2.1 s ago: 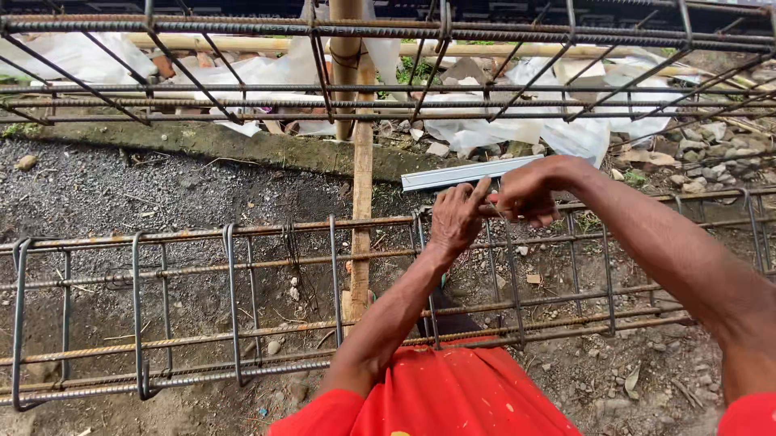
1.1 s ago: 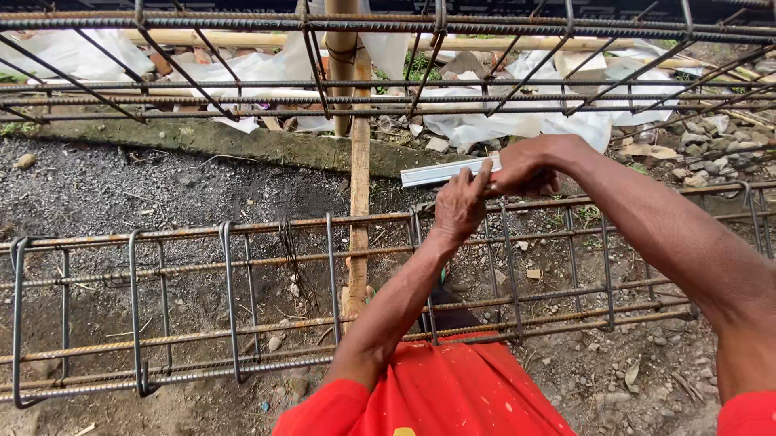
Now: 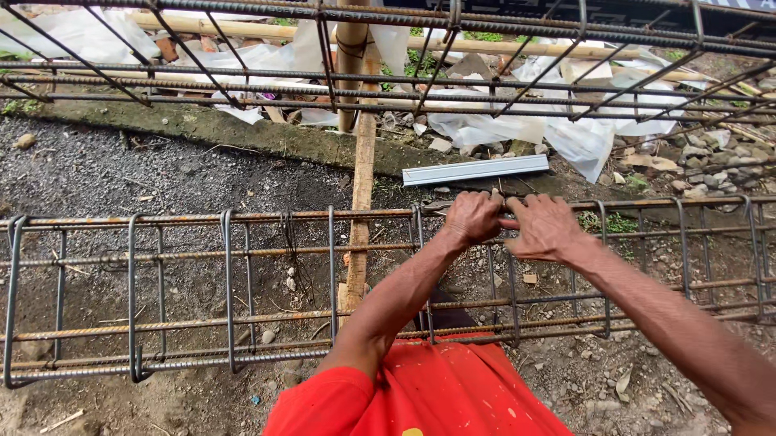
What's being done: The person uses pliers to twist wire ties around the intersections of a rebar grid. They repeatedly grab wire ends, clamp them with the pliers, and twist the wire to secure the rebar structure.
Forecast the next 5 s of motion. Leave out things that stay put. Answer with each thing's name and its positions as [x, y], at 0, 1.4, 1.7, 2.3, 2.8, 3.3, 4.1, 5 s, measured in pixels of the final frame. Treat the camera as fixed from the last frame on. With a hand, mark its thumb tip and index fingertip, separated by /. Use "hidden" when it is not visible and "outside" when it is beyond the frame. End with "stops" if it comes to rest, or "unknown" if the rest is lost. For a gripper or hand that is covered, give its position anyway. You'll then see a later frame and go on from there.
red-handled pliers: [503, 218] [429, 381] [434, 392] outside [439, 401] outside [416, 416] outside
thin piece of tie wire: hidden hidden hidden [404, 423] [397, 414] outside outside [321, 434]
left hand: [499, 220]/[489, 214] [423, 396]/[417, 375] [418, 379]/[409, 388] [421, 421]/outside [404, 405]/[403, 419] outside outside outside
right hand: [506, 246]/[516, 217] [435, 400]/[461, 389] [448, 422]/[472, 398] outside outside/[443, 423] outside [400, 416]/[401, 424] outside

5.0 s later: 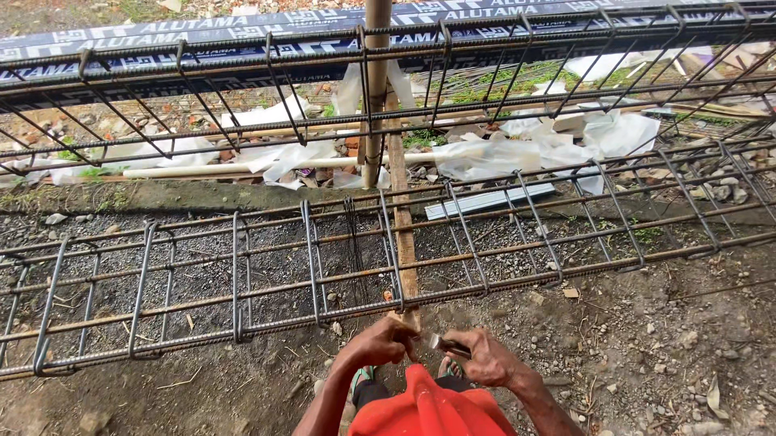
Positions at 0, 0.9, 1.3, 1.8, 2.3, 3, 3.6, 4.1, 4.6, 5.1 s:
red-handled pliers: [453, 348] [471, 343] [450, 346] [449, 327] [425, 331] [416, 340] stops
thin piece of tie wire: [410, 340] [400, 302] [400, 299] [396, 298] [393, 294] [395, 294] [398, 294] [401, 293] [399, 300] [395, 303]
left hand: [397, 353]/[415, 354] [408, 299]/[390, 314] [404, 303]/[385, 314] [399, 295]/[386, 312] [392, 286]/[390, 304] [397, 292]/[393, 282] [402, 289]/[404, 283] [402, 278]/[401, 283] [394, 279]/[396, 285] [391, 297]/[392, 303]
right hand: [451, 357]/[440, 353] [459, 341]/[457, 342] [439, 349]/[440, 355] [444, 329]/[440, 332] [411, 316]/[413, 326] [407, 313]/[408, 315] [393, 316]/[393, 326] [403, 310]/[401, 310] [401, 312]/[400, 315] [398, 312]/[407, 309]

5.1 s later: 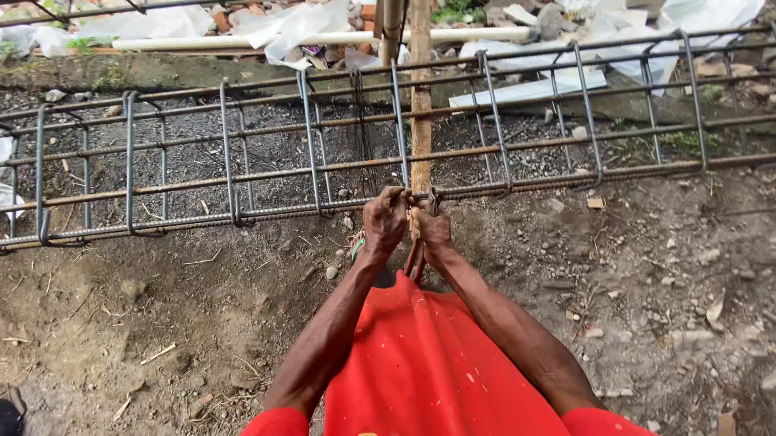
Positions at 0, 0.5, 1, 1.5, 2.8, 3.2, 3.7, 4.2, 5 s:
left hand: [405, 192]/[406, 199] [389, 205]/[393, 212] [392, 223]/[396, 212] [405, 220]/[394, 209] [400, 192]/[409, 193] [402, 180]/[399, 186] [402, 217]/[410, 205] [391, 227]/[407, 213] [406, 196]/[405, 205]
right hand: [411, 210]/[421, 208] [417, 196]/[427, 217] [406, 195]/[411, 200] [405, 205]/[413, 209] [405, 201]/[412, 205] [404, 202]/[412, 210] [407, 201]/[418, 210] [394, 200]/[414, 207] [414, 204]/[412, 216]

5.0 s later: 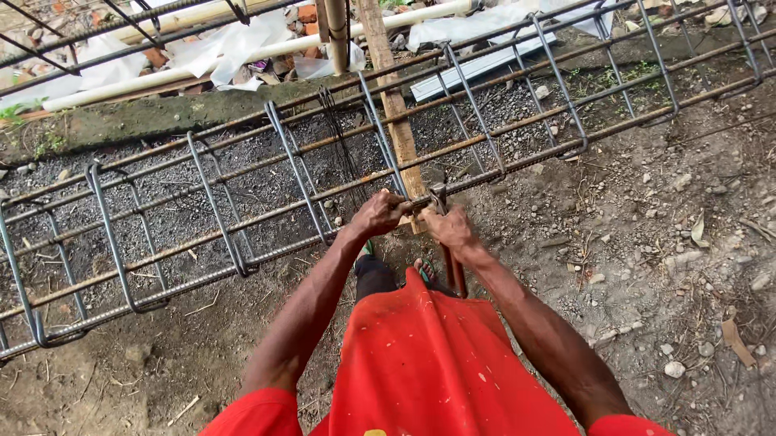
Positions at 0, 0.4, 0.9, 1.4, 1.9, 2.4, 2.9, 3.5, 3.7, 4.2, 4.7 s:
red-handled pliers: [449, 240] [428, 261] [418, 238] [481, 227] [442, 265] [444, 262] [444, 264] [440, 247] [443, 250] [454, 256] [443, 256]
left hand: [407, 206]/[407, 214] [414, 204]/[409, 219] [412, 204]/[409, 215] [425, 228]/[421, 229] [405, 221]/[411, 230] [413, 227]/[417, 236] [416, 230]/[417, 230] [446, 208]/[417, 226] [437, 207]/[439, 224] [435, 206]/[447, 220] [447, 216]/[441, 228]
right hand: [420, 215]/[421, 227] [402, 238]/[407, 241] [412, 232]/[416, 241] [464, 203]/[460, 214] [448, 275]/[415, 256] [445, 270]/[419, 249] [442, 263]/[423, 255] [434, 278]/[439, 246] [437, 289]/[445, 265] [466, 297]/[465, 294] [451, 285]/[450, 263]

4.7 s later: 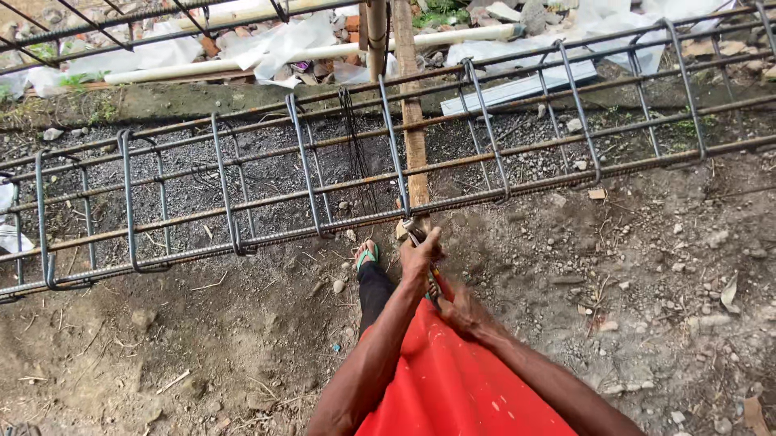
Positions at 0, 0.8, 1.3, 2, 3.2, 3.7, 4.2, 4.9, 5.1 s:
red-handled pliers: [430, 265] [443, 262] [444, 264] [452, 253] [434, 268] [465, 249] [459, 227] [457, 123] [465, 115]
left hand: [442, 228]/[435, 239] [449, 233]/[422, 234] [453, 221]/[448, 234] [443, 221]/[453, 223] [433, 229]/[437, 250] [444, 210]/[464, 207] [435, 184]/[442, 197] [363, 114]/[365, 113] [353, 115]/[351, 115]
right hand: [430, 294]/[435, 273] [458, 298]/[441, 295] [454, 302]/[464, 280] [451, 287]/[455, 291] [430, 287]/[435, 309] [472, 262]/[460, 296] [463, 246]/[441, 275] [443, 135]/[432, 134] [445, 103]/[434, 121]

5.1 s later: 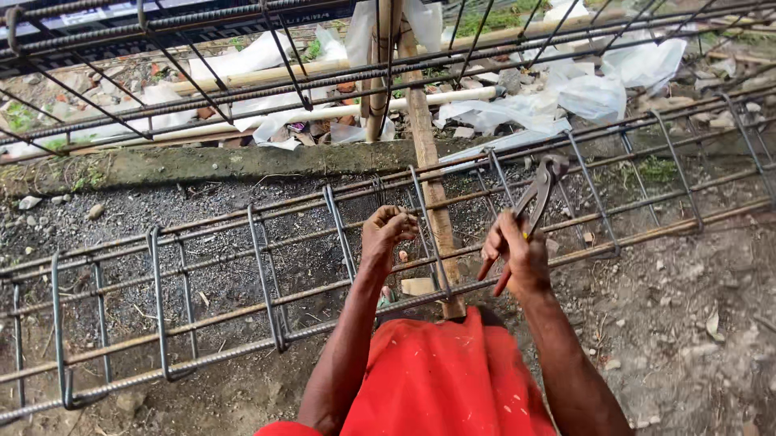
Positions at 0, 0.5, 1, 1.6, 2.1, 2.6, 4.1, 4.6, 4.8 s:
red-handled pliers: [525, 225] [447, 202] [440, 184] [432, 174] [423, 170] [406, 156] [420, 150] [403, 149] [402, 150]
left hand: [405, 215]/[401, 214] [409, 202]/[404, 203] [405, 178]/[412, 189] [387, 187]/[390, 186] [397, 176]/[397, 183] [421, 168]/[406, 166] [412, 160]/[408, 165] [410, 163]/[408, 168] [408, 168]/[406, 168]
right hand: [505, 214]/[493, 228] [436, 213]/[434, 215] [426, 190]/[433, 198] [426, 189]/[432, 196] [421, 182]/[421, 185] [417, 167]/[415, 167] [419, 163]/[408, 156] [420, 159]/[409, 161] [409, 156]/[406, 155]

